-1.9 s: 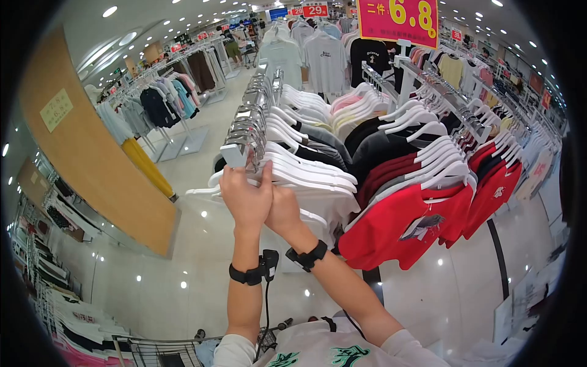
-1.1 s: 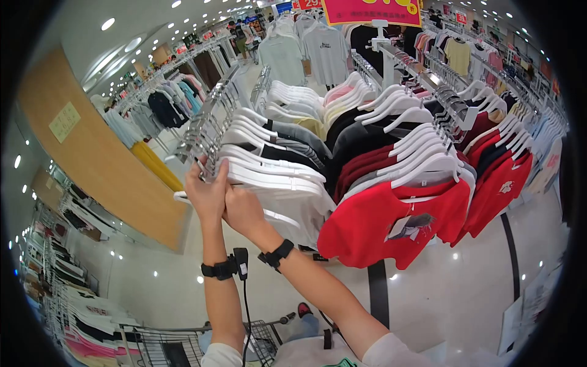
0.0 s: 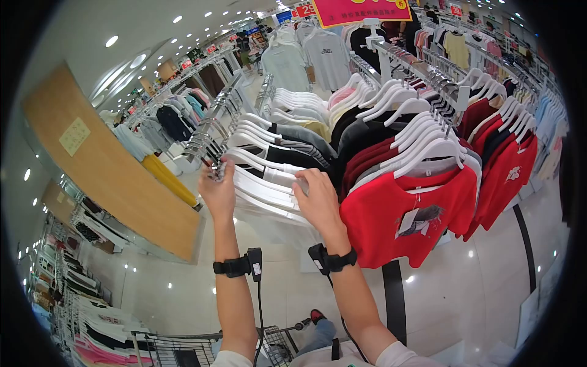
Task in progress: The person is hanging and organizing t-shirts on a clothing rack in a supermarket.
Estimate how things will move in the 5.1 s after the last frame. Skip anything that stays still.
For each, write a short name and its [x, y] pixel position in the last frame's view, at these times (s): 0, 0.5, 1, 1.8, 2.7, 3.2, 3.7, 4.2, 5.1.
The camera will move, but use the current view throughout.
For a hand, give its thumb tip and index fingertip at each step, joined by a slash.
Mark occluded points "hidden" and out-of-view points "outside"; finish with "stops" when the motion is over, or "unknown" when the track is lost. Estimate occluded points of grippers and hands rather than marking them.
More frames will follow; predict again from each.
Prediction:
white t-shirt with black collar: [292, 188] [285, 202] [325, 222] [387, 283] [350, 297] [350, 302] [350, 305] [354, 309] [314, 333]
white hanger: [261, 163] [253, 171] [298, 150] [409, 256] [353, 265] [357, 278] [379, 281] [394, 270] [246, 207]
left hand: [229, 159]/[219, 161] [227, 164]/[218, 161] [227, 163]/[218, 160] [225, 160]/[218, 159] [312, 287]/[305, 284] [317, 297]/[313, 293] [303, 294]/[302, 292] [311, 298]/[310, 298] [312, 322]/[304, 324]
right hand: [295, 183]/[299, 175] [280, 187]/[285, 183] [367, 213]/[371, 208] [453, 281]/[455, 275] [394, 276]/[395, 269] [352, 272]/[356, 276] [386, 265]/[387, 279] [410, 254]/[399, 268] [235, 202]/[240, 197]

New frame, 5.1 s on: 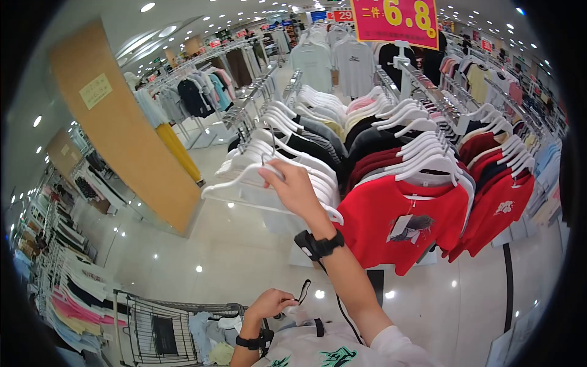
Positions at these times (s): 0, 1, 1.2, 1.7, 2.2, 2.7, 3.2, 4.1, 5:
white t-shirt with black collar: [298, 312] [302, 311] [283, 305] [166, 315] [198, 351] [226, 320] hidden hidden hidden
white hanger: [266, 179] [247, 174] [248, 171] [231, 168] [228, 167] [234, 175] [245, 175] hidden hidden
bunch of empty white hangers: [275, 161] [275, 161] [275, 161] [275, 161] [275, 161] [275, 161] [277, 153] [272, 168] [261, 172]
left hand: [299, 300]/[290, 302] [294, 297]/[290, 297] [252, 292]/[252, 296] [102, 326]/[106, 322] [173, 342]/[170, 343] [190, 223]/[187, 219] [260, 138]/[247, 143] [259, 140]/[249, 138] [256, 143]/[241, 137]
right hand: [261, 171]/[264, 169] [236, 163]/[246, 162] [236, 162]/[246, 162] [227, 163]/[236, 161] [227, 161]/[236, 160] [230, 165]/[240, 163] [249, 172]/[252, 165] [257, 179]/[265, 170] [273, 180]/[275, 158]

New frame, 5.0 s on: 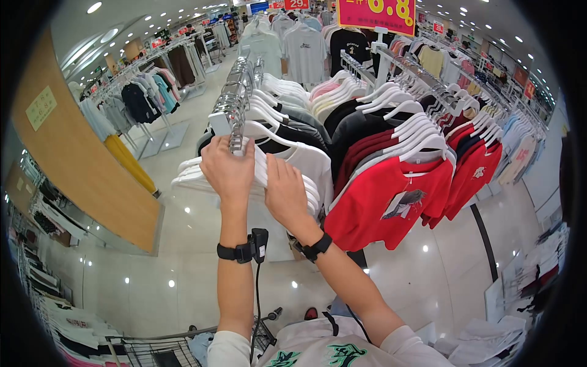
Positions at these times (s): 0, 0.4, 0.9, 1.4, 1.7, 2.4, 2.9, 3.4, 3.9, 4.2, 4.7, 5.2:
plain white t-shirt: [307, 170] [307, 170] [283, 210] [320, 198] [382, 220] [327, 271] [311, 280] [301, 286] [294, 289] [296, 285] [295, 300] [276, 301]
white hanger: [266, 134] [266, 134] [270, 141] [347, 115] [458, 153] [353, 234] [317, 234] [316, 250] [320, 253] [338, 238] [283, 222] [230, 174]
bunch of empty white hangers: [257, 172] [246, 168] [255, 177] [240, 174] [249, 172] [251, 177] [238, 180] stops
left hand: [249, 139]/[229, 133] [248, 138]/[227, 130] [248, 138]/[237, 134] [248, 136]/[236, 133] [251, 131]/[238, 137] [249, 142]/[231, 131] [268, 273]/[262, 269] [268, 277]/[267, 270] [251, 272]/[255, 267] [239, 274]/[240, 273] [277, 285]/[278, 285] [264, 288]/[264, 287]
right hand: [271, 179]/[271, 153] [261, 180]/[270, 158] [283, 150]/[288, 155] [385, 166]/[386, 171] [477, 213]/[467, 224] [389, 239]/[392, 241] [357, 235]/[360, 237] [318, 246]/[323, 246] [325, 247]/[332, 249] [357, 230]/[353, 243] [287, 214]/[296, 218] [212, 157]/[238, 168]

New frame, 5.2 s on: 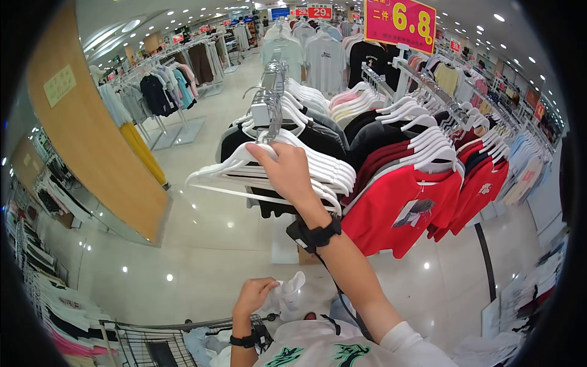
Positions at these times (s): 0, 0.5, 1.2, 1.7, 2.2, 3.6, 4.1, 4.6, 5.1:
plain white t-shirt: [286, 295] [295, 294] [296, 297] [226, 299] [156, 366] hidden hidden hidden hidden
white hanger: [261, 163] [274, 142] [272, 151] [263, 155] [258, 149] [264, 163] [273, 165] [274, 164] hidden
bunch of empty white hangers: [293, 161] [293, 161] [293, 161] [293, 161] [293, 161] [293, 161] [295, 150] [289, 150] [278, 155]
left hand: [277, 281]/[276, 281] [283, 283]/[283, 282] [286, 283]/[285, 284] [163, 294]/[168, 292] unknown
right hand: [249, 144]/[269, 159] [259, 123]/[274, 131] [258, 144]/[275, 151] [256, 145]/[269, 146] [258, 142]/[270, 139] [260, 150]/[268, 150] [271, 154]/[273, 145] [272, 159]/[278, 140] [302, 161]/[321, 134]

